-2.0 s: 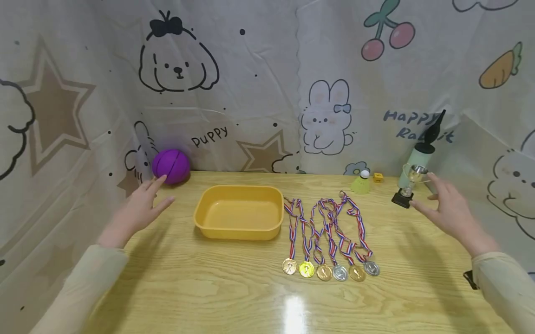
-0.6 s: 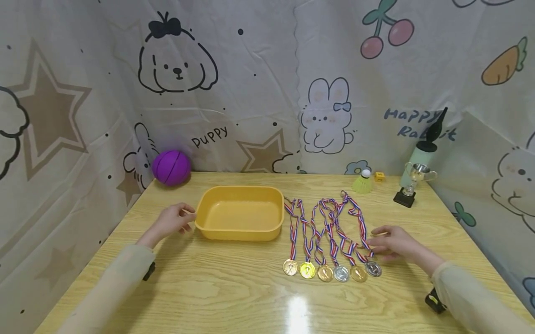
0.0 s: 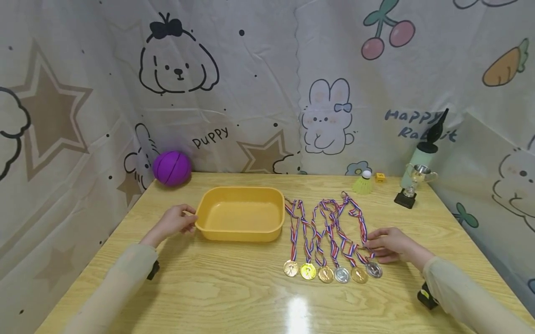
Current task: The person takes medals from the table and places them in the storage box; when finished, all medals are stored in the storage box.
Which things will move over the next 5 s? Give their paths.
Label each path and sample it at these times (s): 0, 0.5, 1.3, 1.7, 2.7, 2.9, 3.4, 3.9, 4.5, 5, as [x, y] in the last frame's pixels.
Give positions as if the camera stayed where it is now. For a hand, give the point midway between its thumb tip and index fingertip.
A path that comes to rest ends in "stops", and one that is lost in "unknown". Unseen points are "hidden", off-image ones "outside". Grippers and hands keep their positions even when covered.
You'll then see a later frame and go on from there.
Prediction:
silver medal with striped ribbon: [374, 270] [374, 270] [374, 270] [375, 267] [361, 247] [358, 244] [332, 221] [280, 207] [254, 218] [252, 225]
right hand: [362, 241] [359, 241] [364, 234] [359, 230] [363, 213] [362, 206] [331, 181] [277, 167] [249, 183] [247, 202]

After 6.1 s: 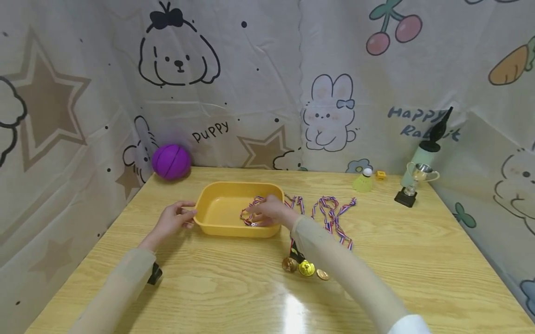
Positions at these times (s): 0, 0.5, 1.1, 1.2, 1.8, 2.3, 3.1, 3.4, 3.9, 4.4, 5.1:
right hand: [252, 206] [297, 198] [341, 223] [342, 227] [342, 231] [340, 234] [339, 235] [340, 235] [346, 228] [346, 229] [349, 221]

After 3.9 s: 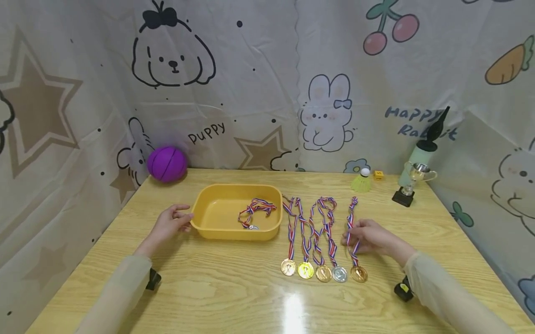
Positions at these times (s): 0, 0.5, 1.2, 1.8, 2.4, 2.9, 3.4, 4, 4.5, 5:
bronze medal with striped ribbon: [359, 275] [358, 274] [357, 266] [356, 253] [349, 241] [329, 221] [285, 215] [262, 222] [262, 226] [262, 227]
right hand: [345, 229] [344, 230] [347, 222] [351, 216] [346, 202] [322, 178] [276, 176] [260, 185] [255, 198] [250, 203]

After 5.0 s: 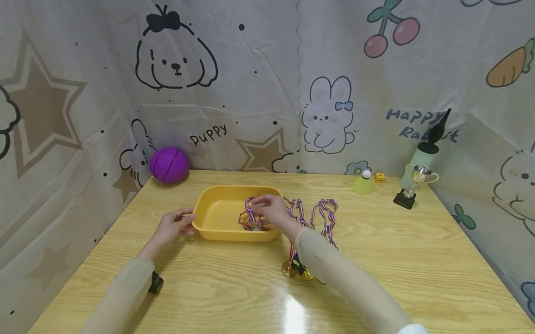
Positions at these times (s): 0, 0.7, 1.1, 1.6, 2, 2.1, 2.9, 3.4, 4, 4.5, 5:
right hand: [251, 204] [252, 207] [267, 211] [310, 220] [327, 227] [330, 231] [331, 240] [329, 242] [329, 245] [332, 241] [339, 236]

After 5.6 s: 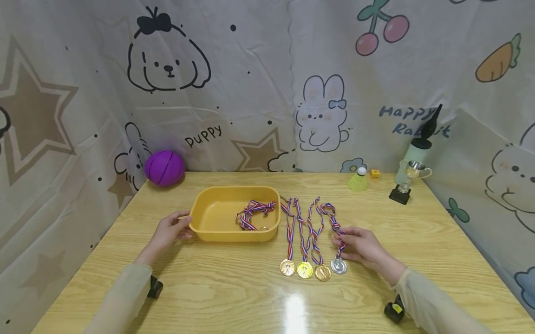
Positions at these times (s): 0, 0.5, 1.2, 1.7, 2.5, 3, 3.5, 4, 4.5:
silver medal with striped ribbon: [339, 265] [335, 264] [339, 244] [338, 238] [318, 228] [290, 214] [264, 213] [260, 219] [258, 223]
right hand: [335, 232] [336, 230] [343, 213] [342, 205] [316, 191] [289, 180] [264, 178] [260, 187] [261, 192]

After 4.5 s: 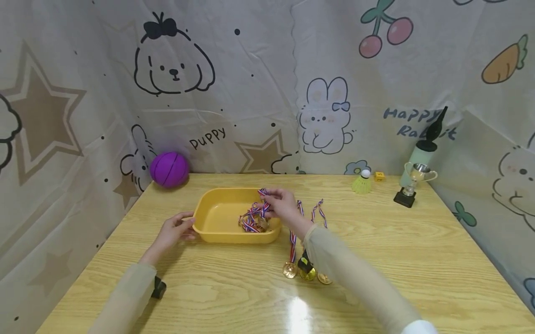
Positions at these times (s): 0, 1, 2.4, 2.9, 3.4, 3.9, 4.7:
right hand: [264, 193] [252, 205] [259, 203] [273, 201] [298, 215] [321, 230] [319, 238]

